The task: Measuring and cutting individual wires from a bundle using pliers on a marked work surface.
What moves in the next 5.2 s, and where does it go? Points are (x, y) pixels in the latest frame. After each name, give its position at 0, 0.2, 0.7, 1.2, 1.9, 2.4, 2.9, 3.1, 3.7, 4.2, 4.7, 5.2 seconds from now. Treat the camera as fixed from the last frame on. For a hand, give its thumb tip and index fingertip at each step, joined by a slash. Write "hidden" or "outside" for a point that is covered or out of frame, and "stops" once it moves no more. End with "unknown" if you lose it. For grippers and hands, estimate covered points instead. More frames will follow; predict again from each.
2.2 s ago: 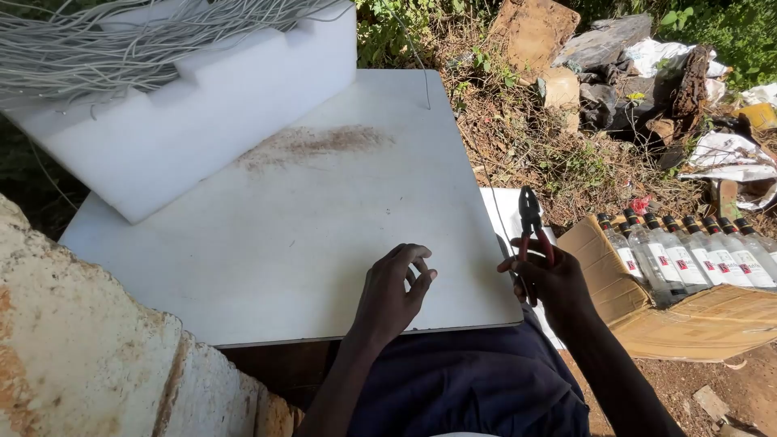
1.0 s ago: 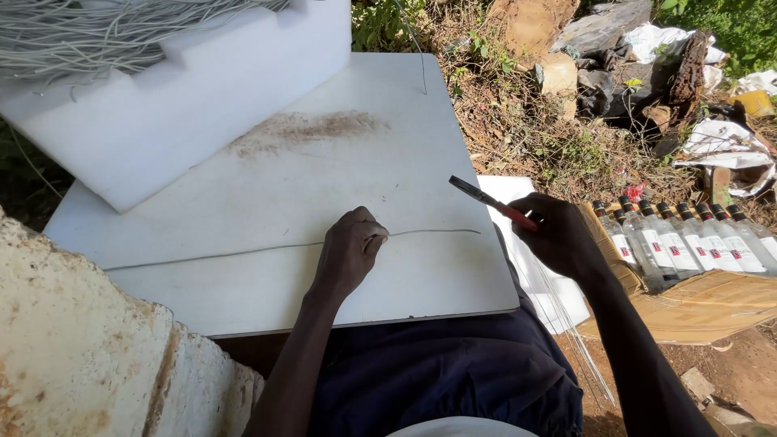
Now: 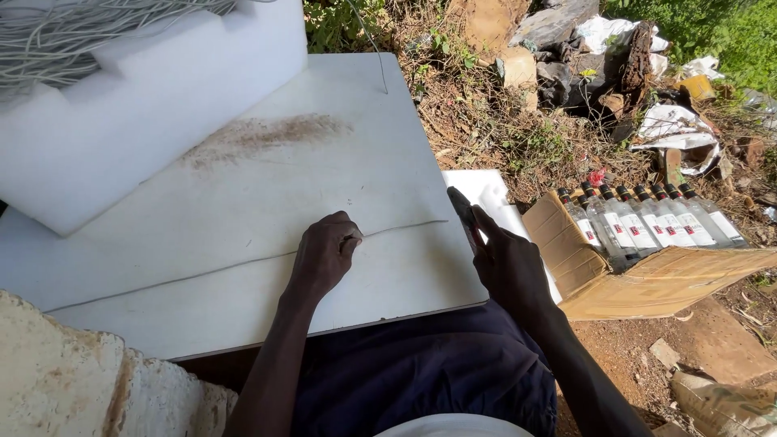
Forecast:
red-handled pliers: (470, 223) (465, 240) (460, 225) (463, 236) (457, 241) (449, 232) (430, 218) (436, 232) (435, 227) (429, 223) (423, 223) (413, 225)
thin grey wire: (253, 260) (255, 262) (255, 262) (257, 264) (250, 258) (264, 269) (262, 270) (263, 269) (267, 266) (264, 262) (253, 260) (256, 259)
right hand: (485, 248)/(474, 208) (478, 263)/(463, 223) (473, 251)/(464, 212) (473, 256)/(458, 219) (472, 266)/(467, 230) (459, 257)/(450, 222) (449, 244)/(428, 211) (451, 252)/(433, 223) (447, 251)/(438, 215) (440, 247)/(430, 212) (434, 247)/(423, 210) (429, 250)/(413, 213)

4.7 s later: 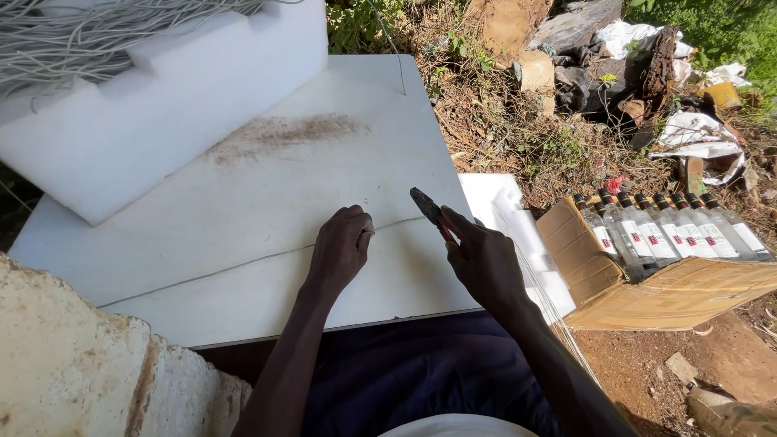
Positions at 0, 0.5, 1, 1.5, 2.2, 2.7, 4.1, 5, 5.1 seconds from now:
red-handled pliers: (442, 223) (432, 225) (441, 224) (447, 225) (443, 221) (418, 225) (410, 228) (399, 217) (402, 226)
left hand: (367, 232)/(368, 240) (365, 234)/(366, 241) (367, 230)/(368, 238) (368, 228)/(372, 233) (339, 227)/(341, 230) (341, 225)/(341, 231) (338, 217)/(342, 221) stops
right hand: (452, 247)/(442, 210) (447, 250)/(432, 214) (452, 249)/(444, 213) (456, 247)/(446, 212) (452, 244)/(446, 209) (431, 249)/(415, 216) (424, 248)/(410, 217) (415, 238)/(398, 206) (417, 244)/(400, 215)

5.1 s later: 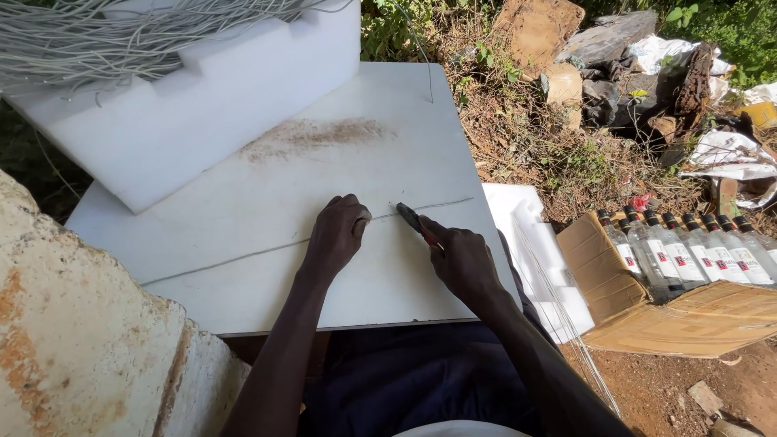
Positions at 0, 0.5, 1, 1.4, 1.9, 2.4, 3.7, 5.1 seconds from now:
red-handled pliers: (425, 232) (463, 223) (448, 233) (454, 224) (463, 210) (461, 228) (471, 220) (445, 236)
thin grey wire: (305, 240) (303, 240) (308, 245) (309, 246) (305, 246) (308, 248) (305, 245) (480, 194)
left hand: (363, 220)/(368, 221) (366, 223)/(367, 223) (371, 233)/(374, 230) (370, 230)/(373, 230) (366, 225)/(368, 227) (368, 226)/(368, 231) (368, 227)/(370, 231) (476, 164)/(487, 177)
right hand: (439, 250)/(423, 221) (470, 247)/(466, 212) (455, 255)/(447, 226) (462, 247)/(458, 215) (470, 236)/(467, 200) (471, 249)/(464, 220) (478, 245)/(475, 215) (494, 226)/(475, 240)

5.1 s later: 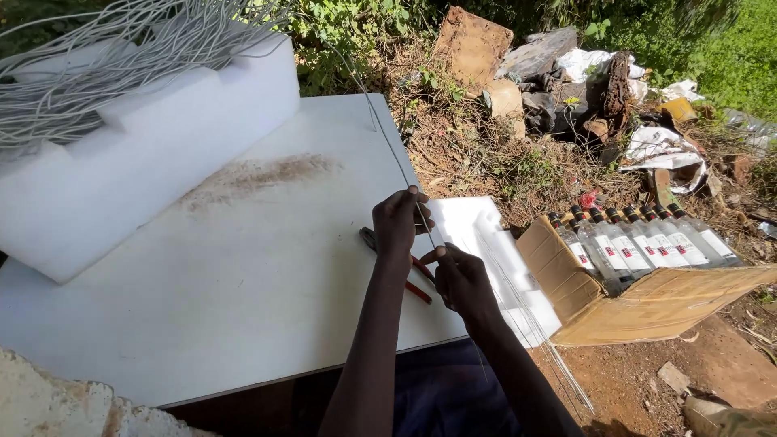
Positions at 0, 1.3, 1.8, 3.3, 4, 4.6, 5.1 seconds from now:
thin grey wire: (421, 216) (391, 229) (385, 246) (398, 276) (409, 255) (559, 288) (545, 322)
left hand: (414, 187)/(427, 199) (372, 191)/(389, 203) (355, 197)/(376, 213) (360, 212)/(369, 208) (371, 183)/(381, 178) (370, 170)/(363, 167) (347, 194)/(345, 185)
right hand: (436, 246)/(422, 263) (421, 249)/(404, 273) (413, 282)/(404, 273) (405, 294)/(383, 279) (416, 286)/(401, 263) (574, 318)/(560, 311) (547, 328)/(543, 331)

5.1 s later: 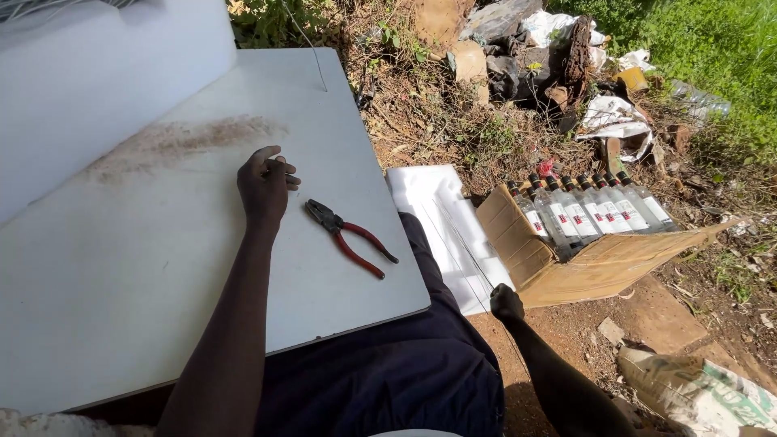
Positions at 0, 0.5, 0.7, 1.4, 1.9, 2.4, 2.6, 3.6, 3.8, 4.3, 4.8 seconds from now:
thin grey wire: (494, 290) (489, 307) (485, 299) (479, 299) (464, 283) (460, 297) hidden hidden hidden hidden hidden
thin grey wire: hidden hidden hidden hidden hidden hidden hidden outside outside (63, 111) (205, 210)
left hand: (278, 163)/(278, 152) (295, 161)/(296, 152) (298, 155)/(301, 146) (287, 155)/(295, 146) (288, 157)/(291, 148) (284, 158)/(289, 147) (288, 165)/(294, 156) outside outside (125, 116)/(131, 120) (190, 219)/(203, 216)
right hand: (496, 295)/(493, 298) (487, 313)/(484, 313) (485, 310)/(483, 307) (487, 306)/(480, 302) (468, 287)/(464, 284) (468, 305)/(465, 305) (472, 285)/(465, 281) (505, 267)/(485, 265) (502, 255)/(482, 252) (459, 229)/(439, 220) (354, 202)/(354, 190)

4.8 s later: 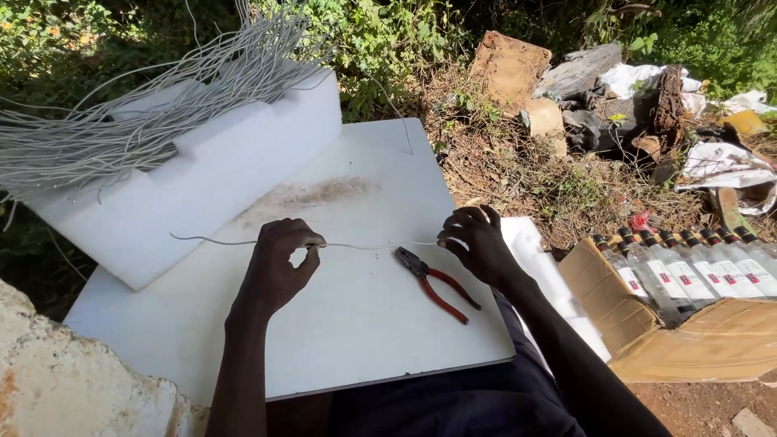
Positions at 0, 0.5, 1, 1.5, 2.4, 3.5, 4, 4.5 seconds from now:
thin grey wire: (323, 244) (413, 226) (382, 231) (368, 246) (423, 236) (415, 254) (422, 252) (422, 245)
left hand: (313, 250)/(323, 248) (324, 193)/(306, 180) (322, 176)/(356, 185) (293, 196)/(327, 202) (374, 198)/(395, 187) (348, 205)/(371, 214) (354, 210)/(375, 212) (349, 202)/(374, 208)
right hand: (441, 243)/(441, 232) (470, 258)/(460, 272) (440, 263)/(464, 294) (425, 267)/(440, 293) (428, 247)/(431, 260) (435, 255)/(449, 279) (432, 263)/(440, 279) (435, 253)/(431, 259)

